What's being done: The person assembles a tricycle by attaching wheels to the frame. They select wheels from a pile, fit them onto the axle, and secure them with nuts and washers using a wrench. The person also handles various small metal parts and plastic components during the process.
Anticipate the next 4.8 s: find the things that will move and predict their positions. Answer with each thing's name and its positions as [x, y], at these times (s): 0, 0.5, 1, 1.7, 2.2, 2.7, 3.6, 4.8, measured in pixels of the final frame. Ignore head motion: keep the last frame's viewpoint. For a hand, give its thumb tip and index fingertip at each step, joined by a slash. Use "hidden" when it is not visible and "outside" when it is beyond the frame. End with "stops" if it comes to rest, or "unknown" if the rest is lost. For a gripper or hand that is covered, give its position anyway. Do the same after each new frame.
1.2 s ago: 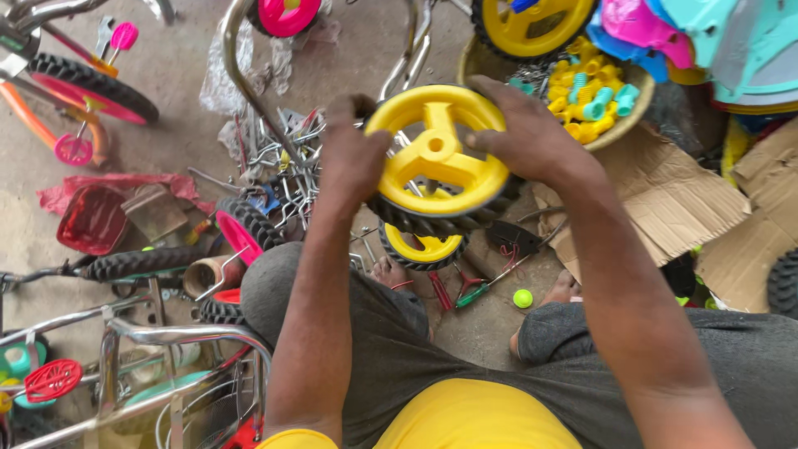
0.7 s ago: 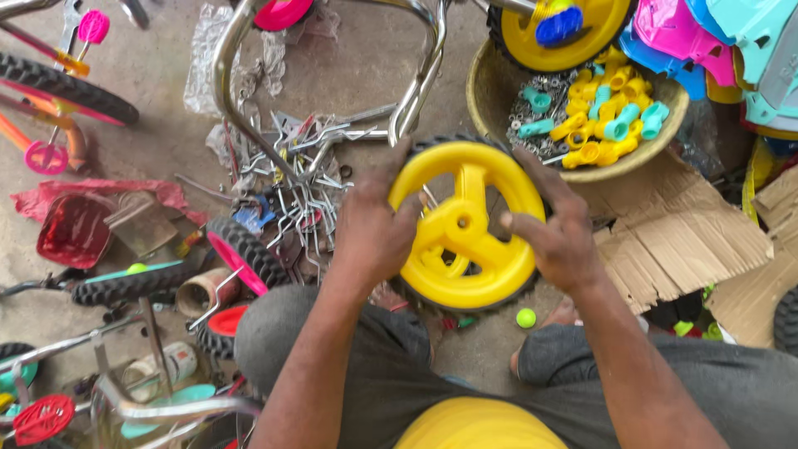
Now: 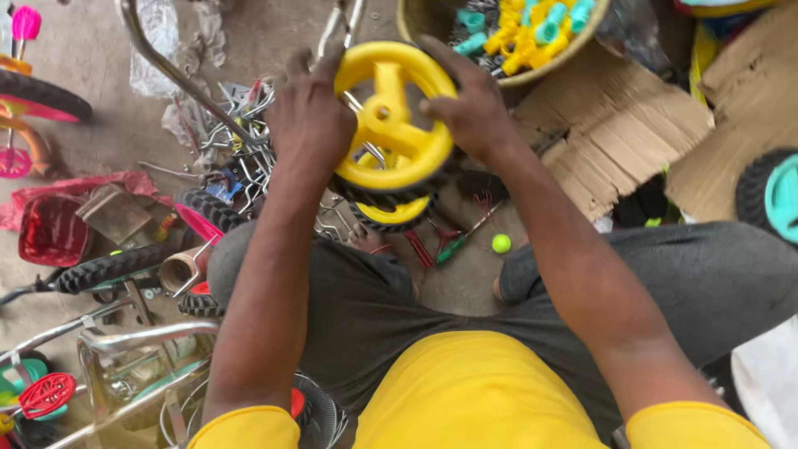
yellow wheel with black tire: [385, 121] [385, 123] [388, 98] [389, 108] [382, 96] [398, 120] [389, 145] [384, 149]
left hand: [339, 97]/[336, 48] [390, 98]/[379, 90] [383, 79]/[373, 74] [383, 81]/[372, 76] [369, 67]/[367, 55] [332, 52]/[333, 25] [369, 76]/[367, 51] [347, 44]/[363, 48]
right hand: [430, 110]/[430, 45] [477, 95]/[473, 104] [451, 158]/[456, 146] [520, 21]/[519, 32] [474, 71]/[478, 67] [447, 17]/[438, 5] [418, 129]/[404, 108] [406, 141]/[393, 131]

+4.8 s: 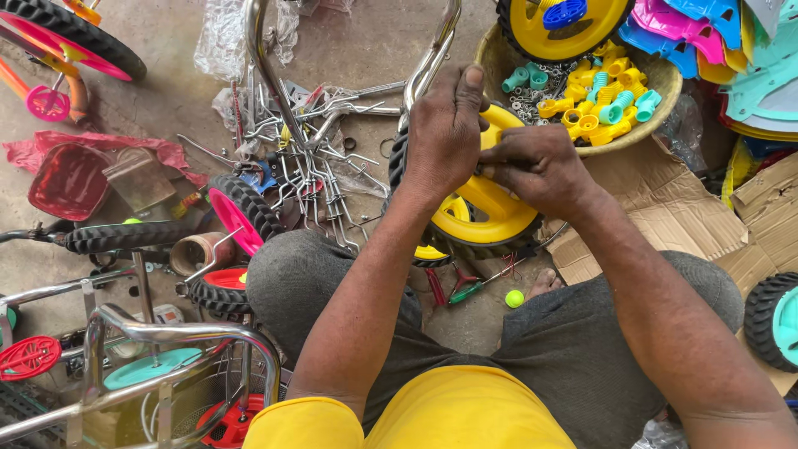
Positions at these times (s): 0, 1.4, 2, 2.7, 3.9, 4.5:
yellow wheel with black tire: [468, 176] [485, 175] [487, 167] [480, 191] [476, 184] [481, 193]
left hand: [474, 70]/[479, 77] [500, 70]/[495, 80] [487, 90]/[490, 93] [463, 123]/[462, 111] [475, 130]/[482, 121] [459, 112]/[465, 112]
right hand: [490, 175]/[481, 161] [625, 126]/[619, 101] [522, 110]/[526, 101] [497, 182]/[496, 171] [502, 187]/[498, 175] [504, 158]/[502, 143]

